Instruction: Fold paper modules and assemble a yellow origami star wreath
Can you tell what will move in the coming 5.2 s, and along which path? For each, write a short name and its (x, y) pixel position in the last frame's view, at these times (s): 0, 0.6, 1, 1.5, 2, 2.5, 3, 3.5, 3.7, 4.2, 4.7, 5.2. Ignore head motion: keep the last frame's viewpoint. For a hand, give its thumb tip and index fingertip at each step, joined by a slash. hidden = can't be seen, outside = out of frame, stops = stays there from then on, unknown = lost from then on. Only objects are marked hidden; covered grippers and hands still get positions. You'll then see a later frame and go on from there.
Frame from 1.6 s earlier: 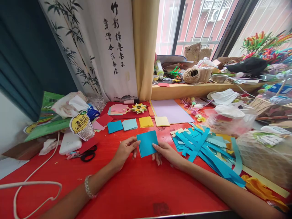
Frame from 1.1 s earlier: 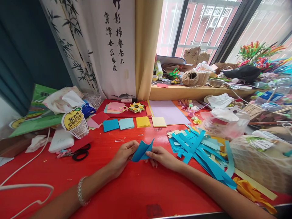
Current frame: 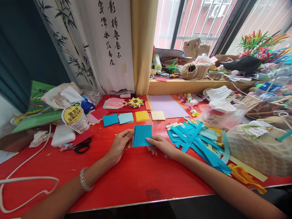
stack of teal paper squares: (143, 136) (143, 137) (147, 137) (144, 134) (145, 135) (144, 135) (143, 135) (143, 138) (142, 139) (144, 138) (151, 133) (146, 139)
stack of light blue paper squares: hidden (135, 132) (138, 132) hidden hidden hidden (142, 129) (142, 131) (140, 132) (132, 143) (127, 136) (128, 137)
left hand: (134, 130)/(137, 136) (137, 136)/(133, 126) (141, 141)/(140, 144) (139, 137)/(138, 142) (138, 139)/(139, 143) (141, 140)/(142, 137) (142, 141)/(142, 139) (133, 133)/(140, 135) (134, 132)/(139, 132) (134, 132)/(136, 132) (124, 130)/(126, 129) (128, 145)/(130, 129)
right hand: (145, 138)/(149, 148) (144, 139)/(148, 149) (145, 139)/(147, 148) (145, 139)/(149, 148) (150, 136)/(147, 135) (151, 136)/(150, 129) (150, 136)/(151, 134) (149, 138)/(148, 139) (148, 139)/(148, 142) (149, 137)/(148, 138) (155, 132)/(155, 129) (149, 151)/(144, 129)

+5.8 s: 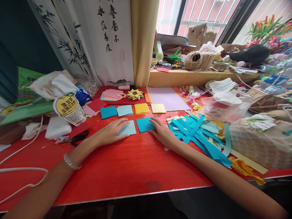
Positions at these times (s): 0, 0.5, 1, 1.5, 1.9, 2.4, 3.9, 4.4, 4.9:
stack of teal paper squares: (146, 125) (145, 125) (146, 124) (145, 124) (144, 124) (145, 124) (144, 122) (145, 121) (145, 118)
left hand: (128, 135)/(130, 123) (129, 134)/(131, 123) (128, 136)/(128, 119) (128, 132)/(128, 119) (126, 129)/(128, 123) (127, 136)/(128, 126) (124, 127)/(126, 122) (124, 126)/(125, 121) (125, 129)/(126, 121)
right hand: (150, 130)/(148, 120) (149, 132)/(144, 127) (146, 135)/(142, 131) (148, 133)/(143, 126) (150, 131)/(145, 126) (151, 130)/(146, 127) (150, 122)/(145, 120) (152, 121)/(148, 120) (149, 125)/(148, 117)

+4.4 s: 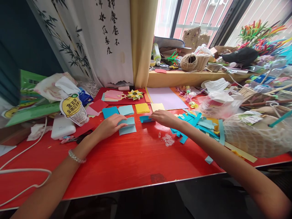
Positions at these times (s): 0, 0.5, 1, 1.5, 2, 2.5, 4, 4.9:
stack of teal paper squares: (146, 119) (146, 117) (146, 117) (146, 118) (147, 124) (147, 129) (129, 160) (127, 162)
stack of light blue paper squares: (127, 127) (128, 127) (128, 138) (129, 138) (129, 137) (127, 137) (130, 121) (120, 125)
left hand: (127, 125)/(128, 120) (128, 127)/(129, 120) (129, 135)/(130, 123) (130, 139)/(131, 124) (129, 141)/(133, 124) (130, 140)/(131, 124) (129, 124)/(127, 112) (116, 122)/(119, 116)
right hand: (153, 119)/(149, 119) (151, 123)/(149, 116) (151, 123)/(148, 120) (147, 124)/(147, 115) (150, 133)/(145, 116) (150, 138)/(145, 122) (136, 122)/(135, 118) (127, 174)/(122, 144)

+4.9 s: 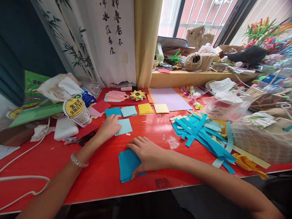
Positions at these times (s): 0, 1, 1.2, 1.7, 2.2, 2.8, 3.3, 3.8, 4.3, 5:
stack of teal paper squares: (130, 165) (143, 129) (140, 125) (143, 124) (155, 122) stops
stack of light blue paper squares: (123, 127) (119, 124) (119, 124) (119, 124) (130, 128) (127, 126) (130, 125) (137, 123) stops
single light blue paper square: hidden hidden hidden hidden hidden hidden hidden (135, 115) (149, 128) (146, 126)
left hand: (119, 123)/(122, 116) (140, 129)/(140, 120) (136, 125)/(138, 120) (137, 126)/(138, 117) (134, 131)/(132, 122) (131, 129)/(132, 125) (131, 131)/(132, 125) (130, 126)/(135, 120) (141, 131)/(143, 130) (146, 134)/(146, 126)
right hand: (131, 178)/(126, 146) (139, 135)/(142, 125) (145, 126)/(144, 124) (150, 121)/(150, 124) (161, 116)/(161, 113) (141, 139)/(138, 130) (145, 139)/(139, 132) (152, 128)/(144, 127) (153, 128)/(147, 125) (154, 128)/(149, 120)

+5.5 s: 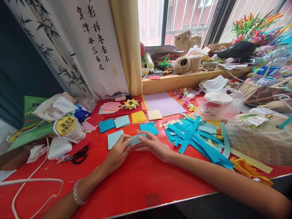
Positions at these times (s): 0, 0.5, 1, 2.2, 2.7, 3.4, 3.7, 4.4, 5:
single light blue paper square: (136, 139) (135, 139) (135, 139) (135, 140) (135, 141) (135, 141) (135, 141) (136, 142) (133, 160)
left hand: (133, 144)/(137, 141) (133, 143)/(129, 131) (133, 142)/(131, 136) (134, 143)/(132, 139) (134, 143)/(132, 139) (134, 142)/(132, 140) (133, 143)/(132, 141) (132, 141)/(132, 146) (137, 147)/(136, 149)
right hand: (140, 137)/(138, 134) (140, 137)/(138, 137) (140, 138)/(138, 138) (141, 137)/(139, 140) (141, 137)/(139, 140) (141, 137)/(139, 141) (140, 137)/(139, 141) (140, 138)/(140, 142) (135, 150)/(140, 155)

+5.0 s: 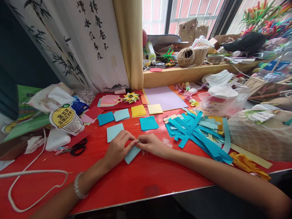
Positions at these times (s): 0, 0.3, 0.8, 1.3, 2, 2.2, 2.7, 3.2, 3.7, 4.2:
single light blue paper square: (133, 153) (133, 150) (136, 149) (136, 158) (133, 148) (118, 131) (133, 136) (132, 138) (134, 136) (135, 142)
left hand: (137, 141)/(135, 143) (133, 137)/(132, 141) (132, 136)/(130, 140) (135, 142)/(133, 146) (128, 133)/(127, 136) (112, 121)/(113, 125) (129, 146)/(131, 145) (130, 134)/(133, 130) (136, 141)/(136, 138) (132, 135)/(134, 135)
right hand: (135, 144)/(139, 149) (136, 140)/(139, 145) (137, 137)/(139, 142) (135, 145)/(140, 149) (134, 145)/(140, 150) (134, 150)/(139, 154) (137, 136)/(139, 141) (137, 136)/(137, 141) (134, 140)/(134, 143) (138, 135)/(138, 143)

